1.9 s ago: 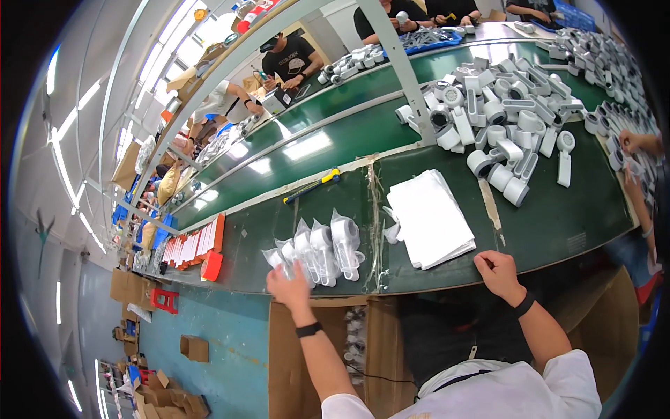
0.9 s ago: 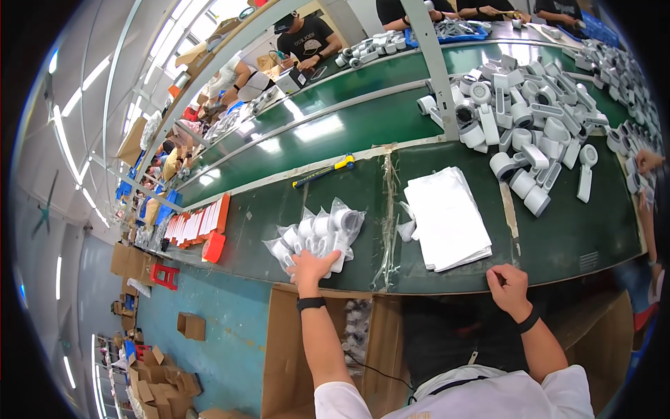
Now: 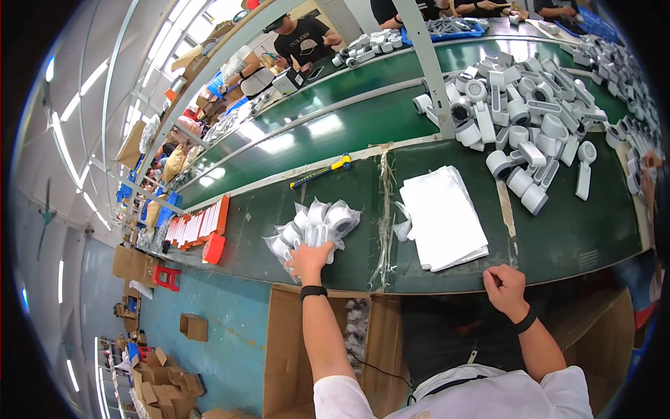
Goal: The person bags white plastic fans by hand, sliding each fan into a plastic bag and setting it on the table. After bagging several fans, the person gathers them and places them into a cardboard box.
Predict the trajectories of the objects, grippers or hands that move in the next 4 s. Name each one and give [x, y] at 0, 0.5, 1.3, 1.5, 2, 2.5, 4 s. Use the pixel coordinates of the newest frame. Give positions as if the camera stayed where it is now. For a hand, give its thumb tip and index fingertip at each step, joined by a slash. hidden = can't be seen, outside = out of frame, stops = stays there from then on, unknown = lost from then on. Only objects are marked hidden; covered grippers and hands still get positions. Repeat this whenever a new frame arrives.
bunch of bagged white fans: [314, 231] [313, 234] [320, 350] [352, 351] [382, 334] [369, 332] hidden
white handheld fan: [539, 190] [539, 190] [539, 190] [539, 190] [539, 190] [539, 190] [532, 213]
left hand: [331, 247]/[303, 248] [327, 250]/[302, 252] [336, 361]/[317, 366] [362, 360]/[346, 363] [401, 335]/[387, 342] [388, 326]/[389, 327] [449, 251]/[444, 244]
right hand: [487, 272]/[490, 274] [488, 274]/[490, 276] [399, 307]/[388, 297] [400, 299]/[389, 293] [405, 305]/[402, 294] [395, 309]/[394, 295] [550, 205]/[550, 196]

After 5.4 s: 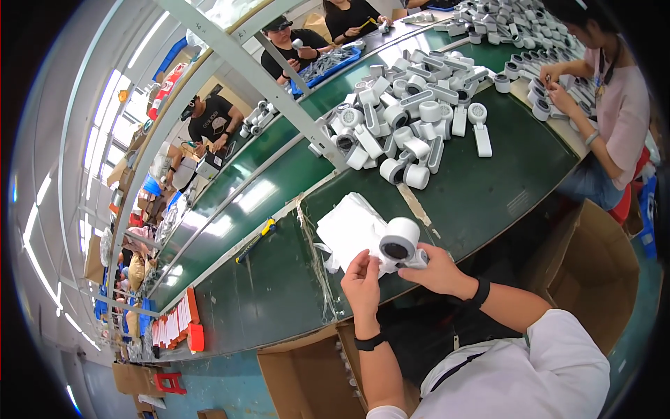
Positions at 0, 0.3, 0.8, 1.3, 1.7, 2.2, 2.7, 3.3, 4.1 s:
white handheld fan: [403, 243] [396, 226] [411, 227] [403, 274] [392, 249] [378, 257] [278, 289] [286, 288] [286, 288]
white handheld fan: [479, 127] [479, 127] [479, 127] [479, 127] [479, 127] [479, 127] [479, 127] [485, 128] [403, 222]
clear plastic bag: [375, 251] [379, 250] [382, 258] [385, 258] [389, 250] [383, 262] [282, 292] [288, 290] [288, 290]
left hand: [374, 258]/[368, 249] [380, 260]/[375, 249] [366, 257]/[372, 253] [375, 257]/[381, 254] [405, 263]/[402, 259] [390, 283]/[386, 269] [290, 305]/[286, 305] [368, 268]/[353, 260] [383, 260]/[384, 260]
right hand: [402, 273]/[406, 255] [393, 256]/[397, 240] [410, 257]/[414, 241] [421, 283]/[407, 254] [401, 265]/[401, 234] [389, 274]/[388, 251] [440, 200]/[442, 192] [484, 138]/[486, 135] [396, 264]/[399, 251]

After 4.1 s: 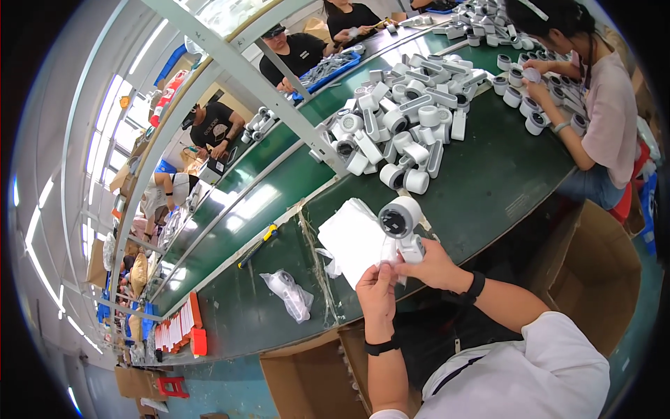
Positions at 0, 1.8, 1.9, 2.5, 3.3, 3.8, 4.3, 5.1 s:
white handheld fan: [403, 227] [410, 239] [404, 245] [325, 291] [268, 304] [277, 301] stops
white handheld fan: [435, 156] [435, 156] [435, 156] [435, 156] [435, 153] [447, 149] [465, 173] [415, 288]
clear plastic bag: [388, 255] [415, 250] [409, 254] [338, 294] [267, 304] [276, 301] stops
clear plastic bag: hidden hidden hidden hidden hidden hidden [361, 250] [382, 259]
left hand: [384, 265]/[385, 265] [408, 280]/[406, 272] [406, 279]/[401, 269] [339, 321]/[336, 309] [279, 318]/[268, 320] [365, 272]/[354, 267] [370, 259]/[368, 258] [378, 264]/[381, 263]
right hand: [397, 269]/[400, 255] [418, 254]/[420, 225] [415, 259]/[416, 229] [393, 299]/[391, 294] [434, 165]/[439, 156] [443, 163]/[457, 150] [478, 199]/[468, 181] [440, 292]/[417, 262]

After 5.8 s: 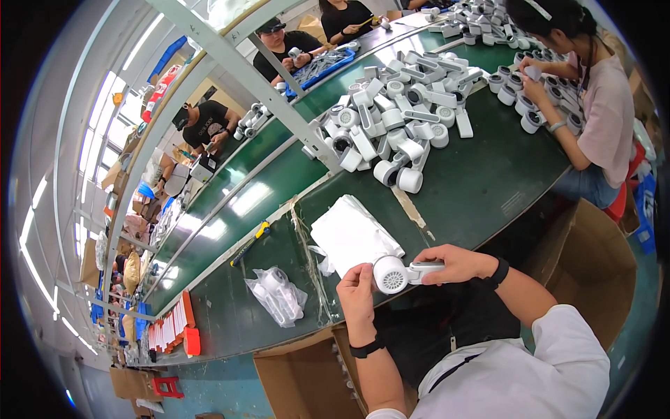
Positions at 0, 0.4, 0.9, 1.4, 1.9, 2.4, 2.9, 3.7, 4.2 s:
white handheld fan: [400, 274] [399, 274] [390, 254] [379, 261] [301, 292] [260, 318] [259, 310] stops
white handheld fan: [412, 175] [412, 175] [412, 175] [412, 175] [412, 175] [413, 176] [414, 205] [418, 238] [408, 230]
clear plastic bag: [375, 259] [382, 267] [387, 251] [385, 261] [308, 290] [260, 318] [258, 310] stops
left hand: [367, 266]/[369, 265] [376, 268]/[373, 268] [416, 277]/[414, 276] [401, 278]/[393, 263] [330, 306]/[321, 294] [268, 329]/[268, 338] [271, 320]/[266, 325] [369, 258]/[365, 257] [385, 261]/[389, 260]
right hand: [424, 282]/[414, 269] [420, 281]/[414, 264] [407, 268]/[406, 253] [400, 272]/[399, 246] [404, 275]/[403, 272] [429, 173]/[413, 162] [428, 195]/[420, 188] [423, 253]/[419, 244] [399, 265]/[403, 237]

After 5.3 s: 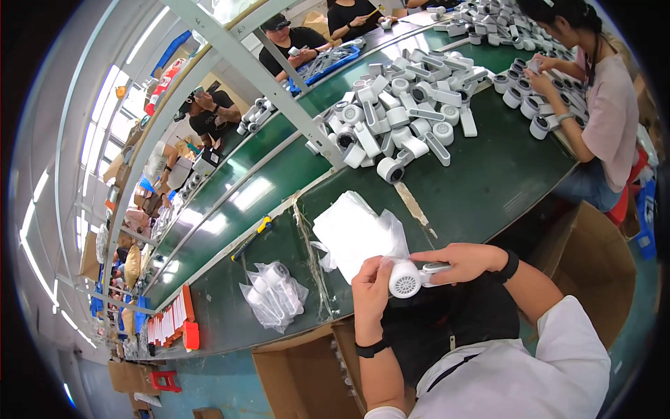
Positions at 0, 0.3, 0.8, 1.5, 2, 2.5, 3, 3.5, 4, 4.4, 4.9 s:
white handheld fan: [412, 278] [406, 254] [405, 244] [381, 256] [264, 311] [255, 313] stops
white handheld fan: [435, 147] [435, 147] [435, 147] [435, 147] [435, 147] [435, 147] [434, 141] [451, 153] [442, 244] [421, 285] [422, 279]
clear plastic bag: [389, 239] [388, 238] [390, 229] [388, 258] [274, 310] [254, 313] stops
clear plastic bag: hidden hidden hidden hidden hidden hidden hidden [353, 243] [399, 256] [397, 249] [389, 257]
left hand: [387, 260]/[389, 257] [385, 261]/[385, 259] [402, 271]/[401, 268] [400, 279]/[401, 260] [293, 324]/[290, 320] [265, 323]/[264, 329] [346, 272]/[337, 264] [364, 253]/[362, 252] [387, 258]/[388, 258] [389, 257]/[389, 256] [379, 263]/[379, 261]
right hand: [435, 285]/[412, 249] [424, 268]/[413, 235] [416, 261]/[419, 226] [412, 256]/[406, 244] [418, 272]/[414, 268] [447, 195]/[449, 182] [441, 156]/[449, 151] [474, 179]/[467, 171] [442, 282]/[434, 258] [439, 291]/[424, 250] [436, 283]/[421, 242]

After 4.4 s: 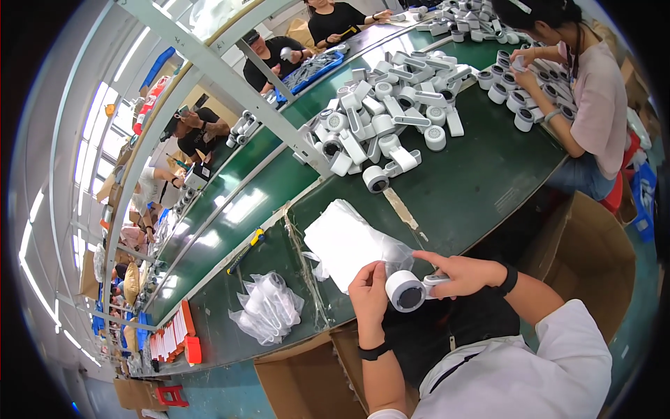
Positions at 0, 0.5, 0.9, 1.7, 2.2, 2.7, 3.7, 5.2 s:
white handheld fan: [270, 306] [270, 306] [270, 306] [270, 306] [270, 306] [270, 306] [270, 306] [262, 277]
white handheld fan: [250, 324] [250, 324] [250, 324] [250, 324] [250, 324] [250, 324] [250, 324] [247, 308]
white handheld fan: [414, 289] [416, 283] [404, 270] [392, 255] [345, 283] [233, 350] [246, 333] [242, 320]
clear plastic bag: [287, 301] [287, 301] [287, 301] [287, 301] [287, 301] [287, 301] [287, 301] [276, 291]
clear plastic bag: [270, 306] [270, 306] [270, 306] [270, 306] [270, 306] [270, 306] [270, 306] [262, 277]
clear plastic bag: [249, 324] [249, 324] [249, 324] [249, 324] [249, 324] [249, 324] [249, 324] [246, 308]
clear plastic bag: [388, 255] [381, 263] [383, 259] [395, 254] [354, 281] [233, 350] [246, 335] [242, 322]
left hand: [381, 263]/[382, 261] [371, 269]/[372, 267] [376, 273]/[377, 274] [403, 281]/[401, 266] [370, 304]/[366, 286] [255, 358]/[250, 359] [288, 310]/[261, 321] [282, 303]/[261, 313]
right hand: [433, 294]/[416, 253] [430, 286]/[413, 246] [417, 278]/[405, 253] [406, 264]/[402, 251] [405, 278]/[403, 274] [419, 278]/[416, 275] [421, 249]/[422, 250] [420, 254]/[421, 252]

